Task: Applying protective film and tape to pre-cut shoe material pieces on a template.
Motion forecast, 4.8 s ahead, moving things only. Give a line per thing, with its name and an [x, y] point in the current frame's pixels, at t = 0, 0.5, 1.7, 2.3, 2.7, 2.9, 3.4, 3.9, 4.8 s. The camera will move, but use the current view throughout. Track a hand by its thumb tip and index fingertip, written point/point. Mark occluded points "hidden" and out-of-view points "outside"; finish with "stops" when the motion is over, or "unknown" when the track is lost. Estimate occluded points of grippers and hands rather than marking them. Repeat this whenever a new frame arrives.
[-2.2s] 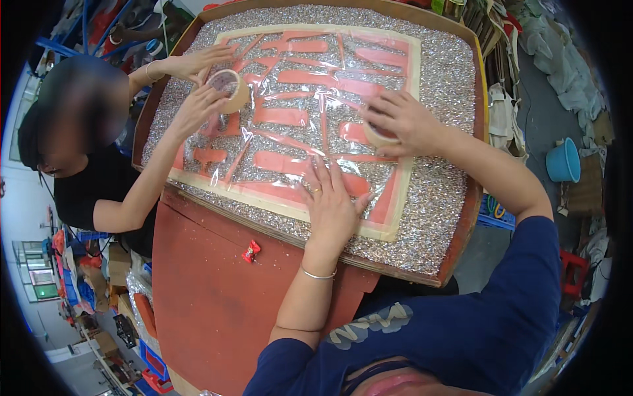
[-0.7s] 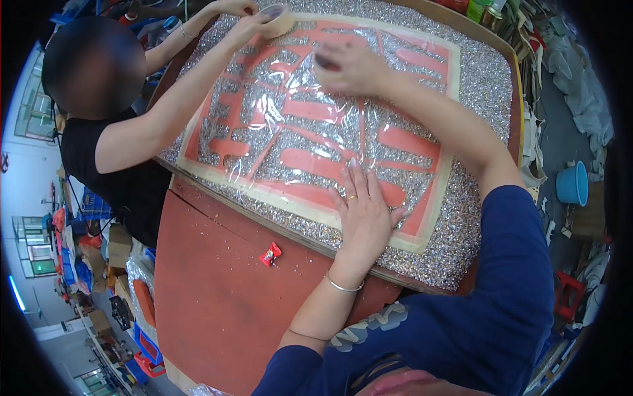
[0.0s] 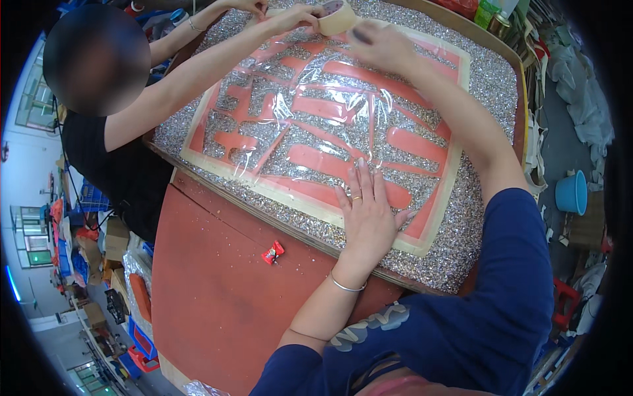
beige masking tape roll: [364, 38] [332, 38] [403, 37] [337, 27] [309, 115] [303, 98] [398, 155] [422, 174] [403, 168]
left hand: [405, 211]/[374, 171] [411, 210]/[380, 168] [407, 211]/[375, 169] [409, 213]/[376, 171] [408, 210]/[376, 168] [408, 209]/[376, 165] [405, 207]/[363, 162] [406, 209]/[362, 162] [328, 173]/[305, 153]
right hand: [351, 56]/[350, 34] [327, 50]/[332, 38] [395, 45]/[403, 23] [324, 31]/[339, 14] [314, 128]/[298, 97] [302, 119]/[292, 86] [400, 173]/[388, 142] [420, 181]/[412, 151] [406, 182]/[388, 148]

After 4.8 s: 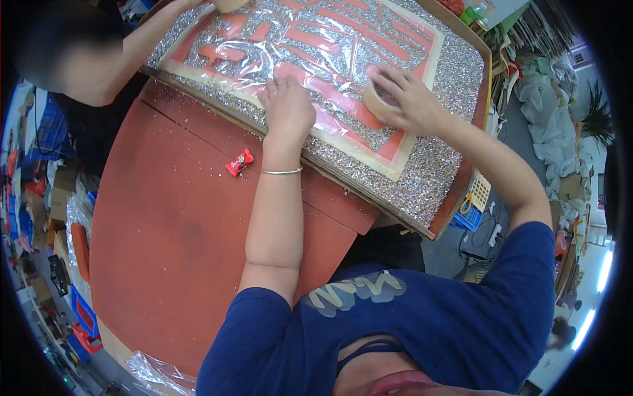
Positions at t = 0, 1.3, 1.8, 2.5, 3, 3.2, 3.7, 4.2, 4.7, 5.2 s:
beige masking tape roll: [382, 98] [397, 68] [300, 45] [292, 71] [310, 34] [291, 66] [346, 15] [410, 34] [429, 38] [376, 25]
left hand: [307, 97]/[288, 77] [379, 136]/[365, 118] [393, 140]/[382, 130] [388, 140]/[381, 119] [388, 143]/[379, 116] [390, 143]/[382, 119] [395, 149]/[381, 113] [386, 143]/[382, 114] [386, 155]/[360, 107] [384, 156]/[356, 113]
right hand: [382, 115]/[372, 75] [393, 80]/[395, 45] [301, 61]/[288, 31] [301, 89]/[270, 64] [313, 54]/[293, 30] [296, 83]/[275, 53] [338, 29]/[341, 5] [401, 45]/[405, 23] [423, 43]/[433, 26] [371, 35]/[376, 11]

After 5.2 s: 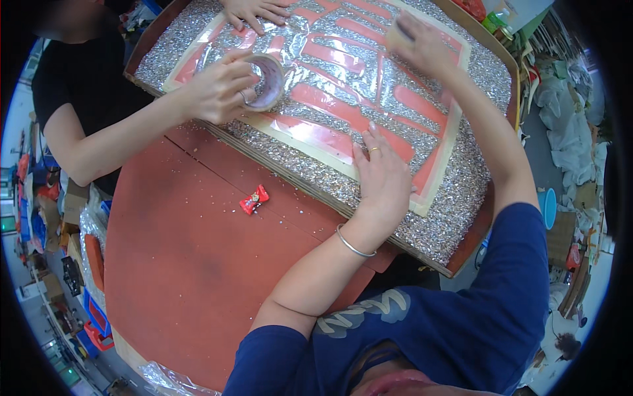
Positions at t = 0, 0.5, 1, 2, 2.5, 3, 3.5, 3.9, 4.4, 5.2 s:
beige masking tape roll: [400, 37] outside [315, 60] [426, 146] [406, 31] [368, 118] [427, 87] [511, 79] [504, 94] [504, 94]
pink template sheet with clear film and rhinestones: [338, 61] [338, 61] [338, 61] [338, 61] [338, 61] [338, 61] [338, 61] [338, 61] [338, 61] [326, 68]
left hand: [407, 187]/[380, 142] [411, 184]/[388, 149] [409, 187]/[383, 148] [405, 190]/[381, 138] [342, 134]/[337, 95] [338, 123]/[325, 88] [343, 133]/[327, 105] [354, 132]/[328, 108] [360, 133]/[328, 107] [426, 153]/[394, 120]
right hand: [394, 49]/[399, 20] [360, 7]/outside [311, 82]/[303, 53] [424, 166]/[419, 134] [402, 34]/[407, 21] [361, 147]/[350, 107] [419, 104]/[418, 73] [492, 73]/[508, 59] [451, 61]/[466, 56] [433, 55]/[426, 43]

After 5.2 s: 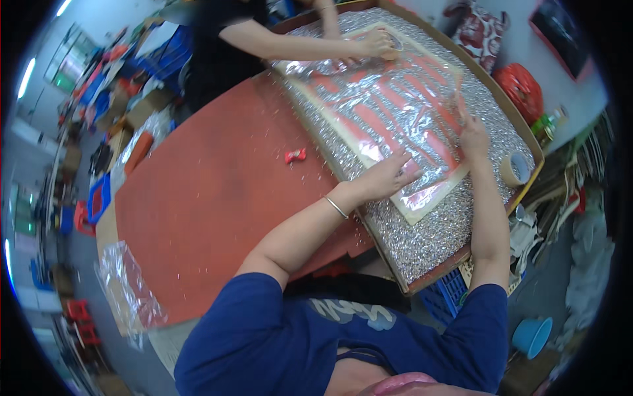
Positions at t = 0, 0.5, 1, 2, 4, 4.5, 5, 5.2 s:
pink template sheet with clear film and rhinestones: [386, 111] [380, 112] [381, 111] [398, 70] [206, 206] [222, 203] [227, 203] [222, 207]
small red candy packet: [295, 155] [298, 156] hidden hidden hidden [279, 166] stops
left hand: [420, 177]/[410, 154] [311, 164]/[288, 143] [316, 129]/[313, 127] [468, 21]/[461, 46] [185, 300]/[190, 292] [180, 298]/[190, 289] [176, 298]/[184, 290] [181, 301]/[185, 296]
right hand: [465, 125]/[463, 113] [464, 124]/[461, 106] [458, 120]/[452, 101] [406, 145]/[423, 117] [267, 169]/[258, 135] [207, 302]/[194, 282] [182, 299]/[185, 297] [180, 296]/[184, 296]

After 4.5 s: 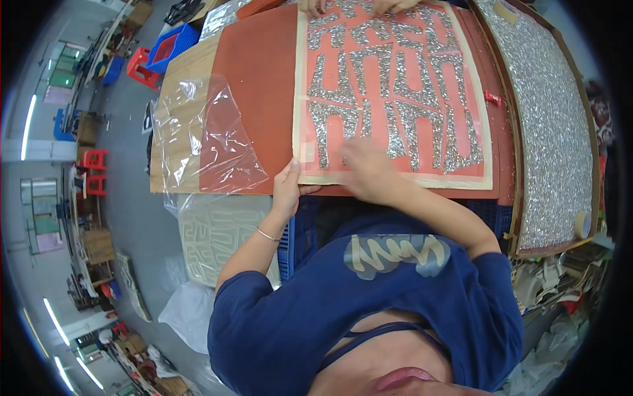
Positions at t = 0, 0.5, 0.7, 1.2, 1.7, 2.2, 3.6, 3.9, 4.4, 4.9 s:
long pink cutout strip: [376, 104] [376, 104] [376, 104] [376, 104] [376, 104] [376, 104] [376, 104] [368, 109] [384, 75] [495, 88]
left hand: [295, 163]/[306, 157] [292, 162]/[301, 155] [295, 167]/[298, 163] [303, 165]/[302, 168] [290, 171]/[292, 166] [298, 169]/[299, 160] [349, 170]/[348, 151] [357, 178]/[355, 160] [362, 179]/[357, 153] [373, 180]/[359, 158]
right hand: [343, 180]/[345, 150] [294, 166]/[297, 165] [298, 161]/[299, 163] [335, 138]/[337, 142] [385, 96]/[390, 97] [311, 170]/[317, 161] [378, 156]/[375, 149] [374, 166]/[377, 160] [407, 77]/[406, 77] [454, 150]/[456, 131]

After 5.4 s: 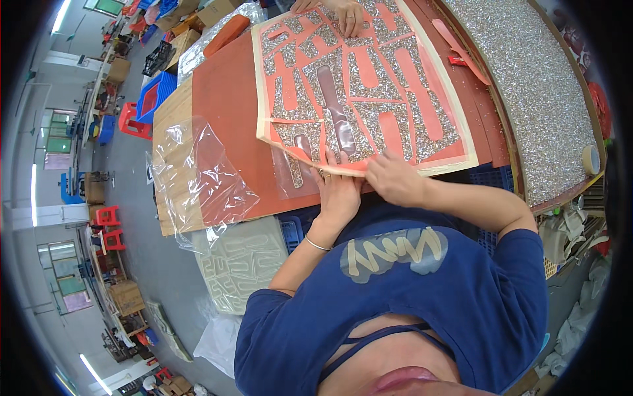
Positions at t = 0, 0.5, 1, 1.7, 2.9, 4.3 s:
pink template sheet with clear film and rhinestones: [350, 95] [356, 52] [343, 93] [351, 97] [351, 90] [359, 81]
long pink cutout strip: [419, 93] [419, 93] [419, 93] [415, 92] [492, 53] [492, 53]
left hand: [362, 177]/[344, 155] [357, 180]/[363, 158] [391, 166]/[393, 156] [416, 173]/[421, 153] [431, 170]/[433, 148] [281, 119]/[275, 109]
right hand: [377, 178]/[372, 168] outside [410, 147]/[410, 142] [441, 140]/[439, 131] [453, 147]/[452, 138] [284, 91]/[304, 93]

